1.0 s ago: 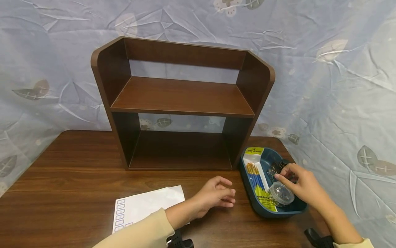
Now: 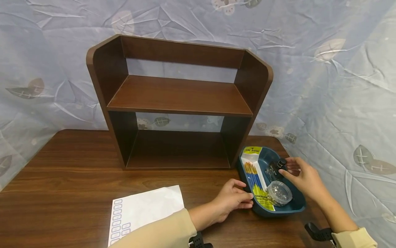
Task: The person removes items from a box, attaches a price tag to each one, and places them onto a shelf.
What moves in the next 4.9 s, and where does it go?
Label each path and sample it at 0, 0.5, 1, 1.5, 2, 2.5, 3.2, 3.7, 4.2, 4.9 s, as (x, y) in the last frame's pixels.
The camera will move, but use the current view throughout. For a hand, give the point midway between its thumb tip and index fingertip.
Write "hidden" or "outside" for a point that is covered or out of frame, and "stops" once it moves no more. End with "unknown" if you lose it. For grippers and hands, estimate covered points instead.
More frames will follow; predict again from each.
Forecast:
black glass ink bottle: (276, 169) (275, 168) (275, 168) (273, 170) (273, 170) (275, 165) (260, 163) (239, 168) (226, 177) (206, 204)
left hand: (248, 190) (251, 189) (251, 190) (251, 190) (251, 190) (251, 190) (244, 189) (233, 196) (212, 190) (177, 184)
right hand: (281, 165) (277, 166) (275, 167) (275, 171) (276, 170) (278, 165) (266, 161) (247, 166) (231, 175) (209, 201)

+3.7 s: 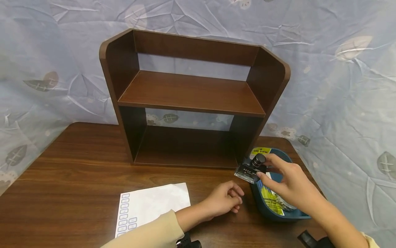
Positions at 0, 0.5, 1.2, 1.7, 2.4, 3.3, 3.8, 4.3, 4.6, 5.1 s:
black glass ink bottle: (250, 169) (235, 178) (214, 204) (209, 212) (208, 212) (208, 210) (208, 204) (207, 195) stops
white sticker sheet: (153, 208) (153, 208) (153, 208) (153, 208) (158, 209) (158, 206) (158, 203) (156, 181) (164, 161) (172, 149)
small blue-bordered price sticker: (133, 220) (133, 220) hidden hidden hidden hidden (140, 219) (141, 198) hidden hidden
left hand: (241, 198) (220, 190) (185, 182) (172, 188) (170, 188) (167, 181) (167, 175) (168, 158) (168, 148) (164, 139)
right hand: (258, 168) (240, 176) (216, 201) (210, 211) (209, 211) (209, 208) (210, 201) (210, 192) stops

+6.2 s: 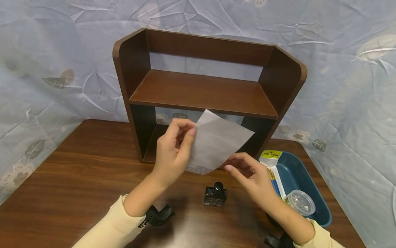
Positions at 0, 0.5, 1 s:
white sticker sheet: (211, 142) (218, 141) (220, 135)
right hand: (225, 164) (224, 162) (230, 155)

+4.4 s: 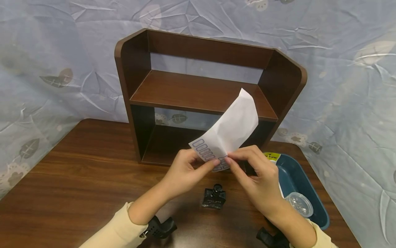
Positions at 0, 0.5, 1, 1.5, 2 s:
left hand: (218, 159) (219, 158) (217, 157) (217, 156) (208, 155)

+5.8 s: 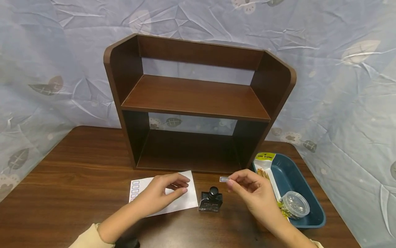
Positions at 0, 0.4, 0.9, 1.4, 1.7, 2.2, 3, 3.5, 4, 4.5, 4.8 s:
small blue-bordered price sticker: (225, 180) (223, 184) (220, 190) (218, 198) (216, 204) (212, 210) stops
left hand: (188, 186) (203, 193) (207, 196) (207, 196) (207, 196) (207, 195) (209, 201) stops
right hand: (227, 181) (227, 185) (223, 193) (221, 199) (219, 205) (215, 212) stops

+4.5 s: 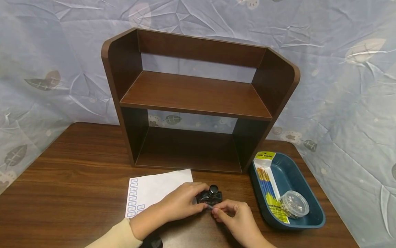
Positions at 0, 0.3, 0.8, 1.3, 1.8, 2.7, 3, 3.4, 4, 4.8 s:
black glass ink bottle: (210, 198) (210, 198) (211, 198) (211, 198) (211, 198) (211, 198) (209, 193) (204, 183) (193, 165) (181, 141)
small blue-bordered price sticker: (210, 207) (210, 207) (211, 206) (209, 206) (209, 206) (209, 206) (207, 202) (202, 191) (192, 172) (180, 147)
left hand: (208, 198) (208, 198) (208, 198) (208, 198) (208, 198) (206, 198) (204, 193) (200, 183) (189, 162) (177, 139)
right hand: (212, 210) (213, 210) (220, 203) (212, 198) (212, 199) (214, 200) (212, 196) (207, 186) (198, 166) (187, 142)

